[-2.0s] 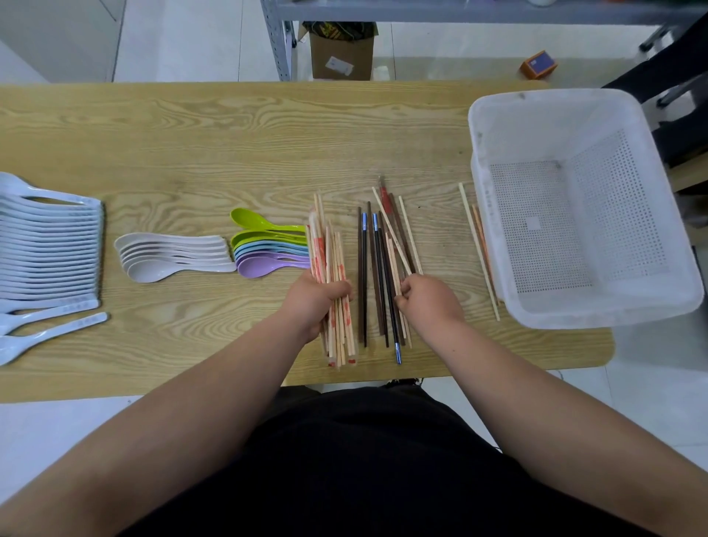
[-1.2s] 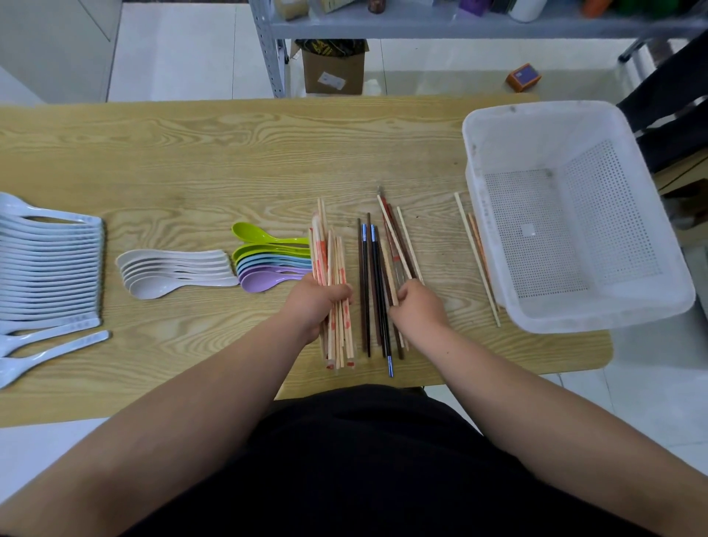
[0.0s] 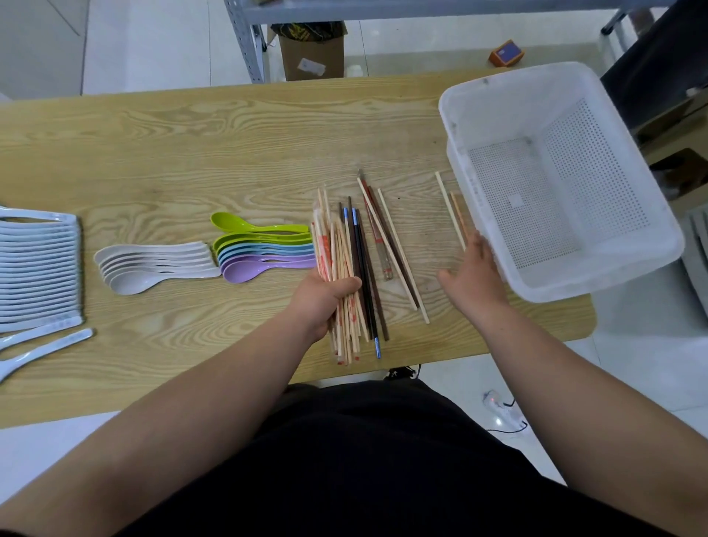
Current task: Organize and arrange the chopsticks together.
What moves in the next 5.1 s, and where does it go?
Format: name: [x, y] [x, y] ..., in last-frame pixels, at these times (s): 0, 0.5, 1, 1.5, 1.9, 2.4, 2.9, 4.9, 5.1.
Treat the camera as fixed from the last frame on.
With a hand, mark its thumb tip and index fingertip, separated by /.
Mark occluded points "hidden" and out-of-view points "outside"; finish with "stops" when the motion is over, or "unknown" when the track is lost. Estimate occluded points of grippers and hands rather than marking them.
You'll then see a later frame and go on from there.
bundle of wrapped wooden chopsticks: [337, 279] [334, 286] [336, 280] [317, 274] [304, 280] [295, 282] [299, 275] [309, 263] [313, 261]
orange-brown chopstick pair: [466, 233] [442, 253] [365, 276] [334, 276] hidden hidden hidden hidden hidden
single pale chopstick: [459, 234] [437, 249] [422, 249] [422, 249] [399, 249] [395, 242] stops
red wrapped chopstick pair: [375, 225] [375, 225] [375, 225] [375, 225] [375, 225] [376, 220] [313, 229] hidden hidden
left hand: [358, 284]/[350, 272] [354, 289]/[347, 274] [354, 286]/[353, 274] [339, 276]/[332, 270] [325, 280]/[314, 272] [315, 281]/[307, 273] [320, 275]/[316, 267] unknown
right hand: [443, 269]/[478, 231] [447, 263]/[440, 251] [362, 281]/[365, 272] [361, 277]/[364, 270] [372, 259]/[407, 240] [379, 262]/[391, 256] [333, 291]/[329, 269] [288, 260]/[282, 209] [296, 255]/[289, 218]

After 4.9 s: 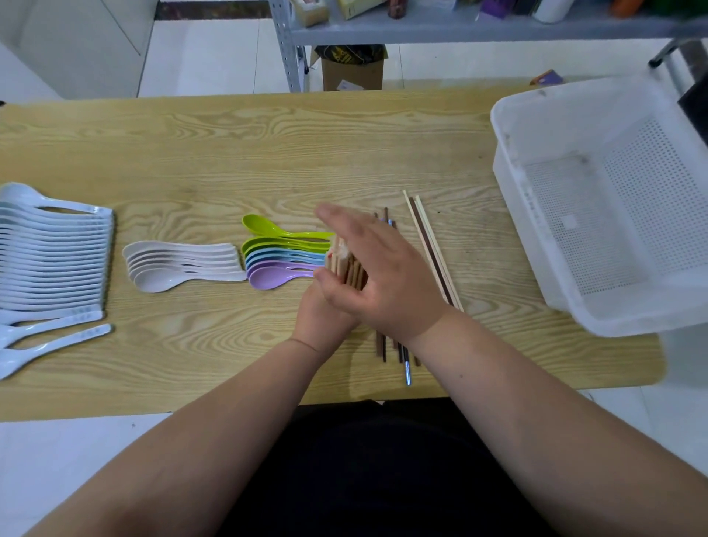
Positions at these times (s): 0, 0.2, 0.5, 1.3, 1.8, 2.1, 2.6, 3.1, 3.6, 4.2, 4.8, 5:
bundle of wrapped wooden chopsticks: [346, 269] [348, 271] [350, 261] [324, 287] [319, 288] [316, 290] [320, 287] [353, 253] [367, 250] [352, 197] [372, 164] [382, 161]
bunch of dark and pale loose chopsticks: [396, 345] [396, 345] [396, 345] [396, 345] [387, 277] [391, 279] [397, 283] [382, 241] [388, 238] [387, 162] [427, 108] [443, 101]
single pale chopstick: [441, 260] [441, 260] [441, 260] [441, 273] [408, 278] [412, 277] [411, 286] hidden hidden hidden hidden hidden
red wrapped chopstick pair: hidden hidden hidden [334, 259] [325, 262] [323, 264] [324, 264] [357, 218] hidden hidden hidden hidden
right hand: [323, 265]/[323, 208] [332, 261]/[328, 219] [330, 250]/[326, 199] [438, 285]/[447, 277] [381, 298]/[423, 275] [396, 301]/[423, 283] [398, 290]/[411, 293] [375, 261]/[372, 256] [364, 267]/[388, 224] [424, 217]/[394, 229] [430, 243]/[409, 245] [433, 235]/[409, 236]

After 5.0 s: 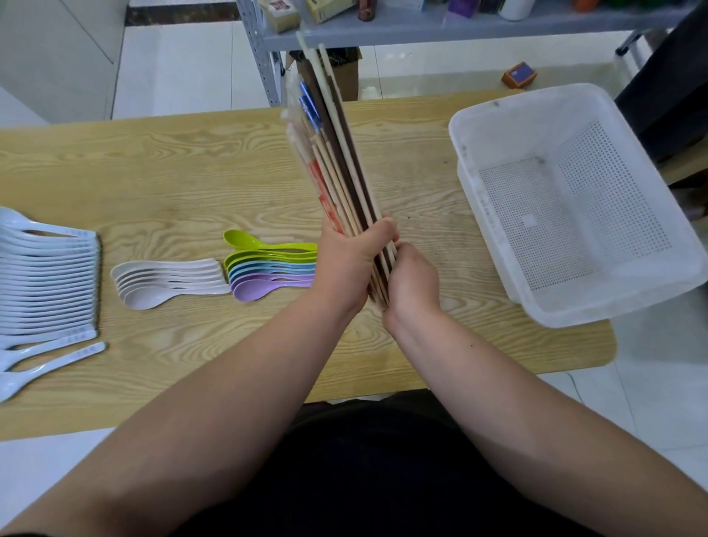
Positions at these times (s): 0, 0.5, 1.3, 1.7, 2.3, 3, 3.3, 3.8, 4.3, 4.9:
bundle of wrapped wooden chopsticks: [343, 183] [401, 259] [391, 234] [386, 243] [391, 243] [398, 241] stops
bunch of dark and pale loose chopsticks: [350, 177] [416, 257] [400, 232] [398, 237] [408, 236] stops
left hand: [395, 227]/[381, 215] [425, 291]/[406, 270] [397, 270]/[365, 231] [397, 266]/[376, 226] [391, 263]/[385, 240] [404, 264]/[392, 232] [407, 264]/[396, 238] [398, 315]/[394, 257] [407, 304]/[396, 260] [400, 310]/[392, 256]
right hand: [395, 245]/[372, 248] [382, 192]/[393, 191] [376, 196]/[383, 184] [405, 204]/[398, 203] [405, 257]/[409, 238] [415, 260]/[417, 237] [414, 263]/[413, 246] [423, 313]/[416, 259] [418, 303]/[415, 259] [406, 297]/[413, 249]

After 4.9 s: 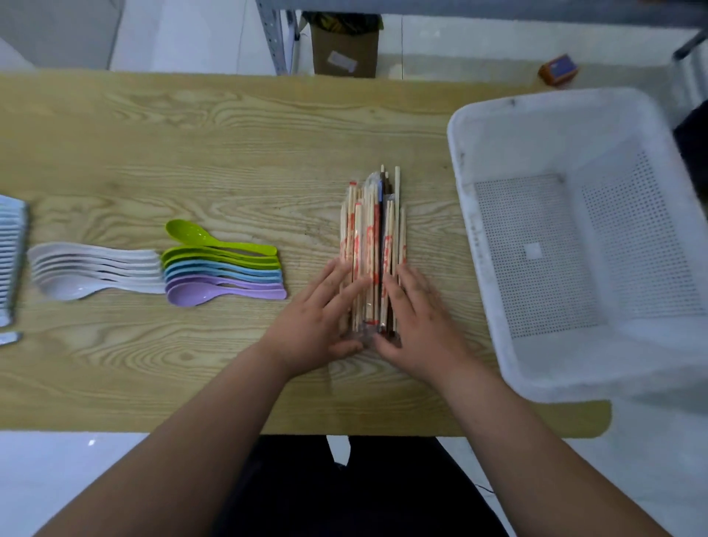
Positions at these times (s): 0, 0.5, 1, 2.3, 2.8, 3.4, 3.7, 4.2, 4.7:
stack of colorful spoons: [221, 267] [221, 267] [221, 266] [244, 276] [250, 267] [256, 251] [257, 250] [262, 248] [264, 247]
left hand: [361, 343]/[361, 277] [230, 325]/[235, 295] [199, 302]/[192, 251] [222, 287]/[219, 256] [230, 272]/[226, 244] [235, 257]/[234, 230] [228, 259]/[235, 231] [243, 249]/[239, 224] [245, 255]/[242, 227]
right hand: [370, 329]/[388, 271] [300, 303]/[300, 290] [253, 256]/[250, 242] [247, 289]/[267, 250] [254, 278]/[267, 240] [259, 262]/[278, 228] [260, 261]/[279, 229] [264, 258]/[277, 219] [265, 258]/[285, 222]

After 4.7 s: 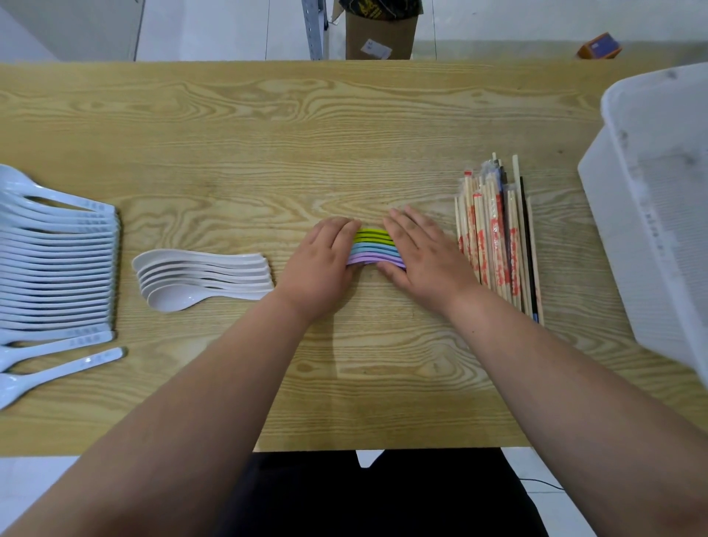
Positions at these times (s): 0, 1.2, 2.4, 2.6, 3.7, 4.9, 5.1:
stack of small white spoons: [201, 278] [201, 278] [208, 275] [213, 273] [220, 263] [222, 255] [219, 255]
left hand: [359, 255]/[348, 225] [341, 388]/[340, 341] [185, 296]/[178, 248] [183, 285]/[182, 255] [204, 268]/[204, 239] [207, 263]/[202, 224] [210, 268]/[203, 222]
right hand: [379, 258]/[391, 218] [418, 349]/[403, 330] [222, 300]/[230, 267] [226, 290]/[228, 262] [229, 271]/[239, 236] [231, 269]/[254, 224] [227, 268]/[253, 224]

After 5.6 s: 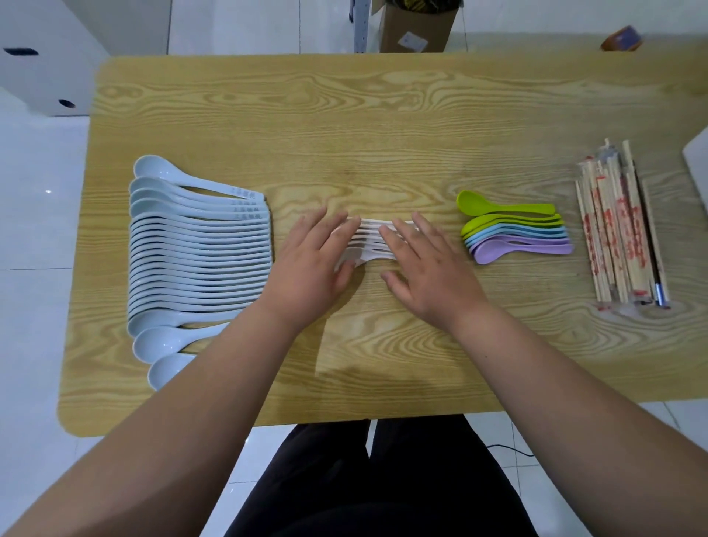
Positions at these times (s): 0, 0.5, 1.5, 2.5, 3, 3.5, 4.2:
row of large pale blue spoons: [198, 261] [198, 261] [194, 261] [212, 251] [214, 252] [207, 256] [209, 258]
left hand: [349, 257]/[349, 219] [276, 341]/[268, 312] [151, 349]/[132, 321] [208, 327]/[204, 272] [218, 321]/[204, 271] [187, 313]/[189, 313] [206, 335]/[223, 325]
right hand: [386, 270]/[388, 229] [324, 332]/[309, 307] [213, 338]/[218, 297] [202, 194]/[200, 166] [210, 200]/[195, 193] stops

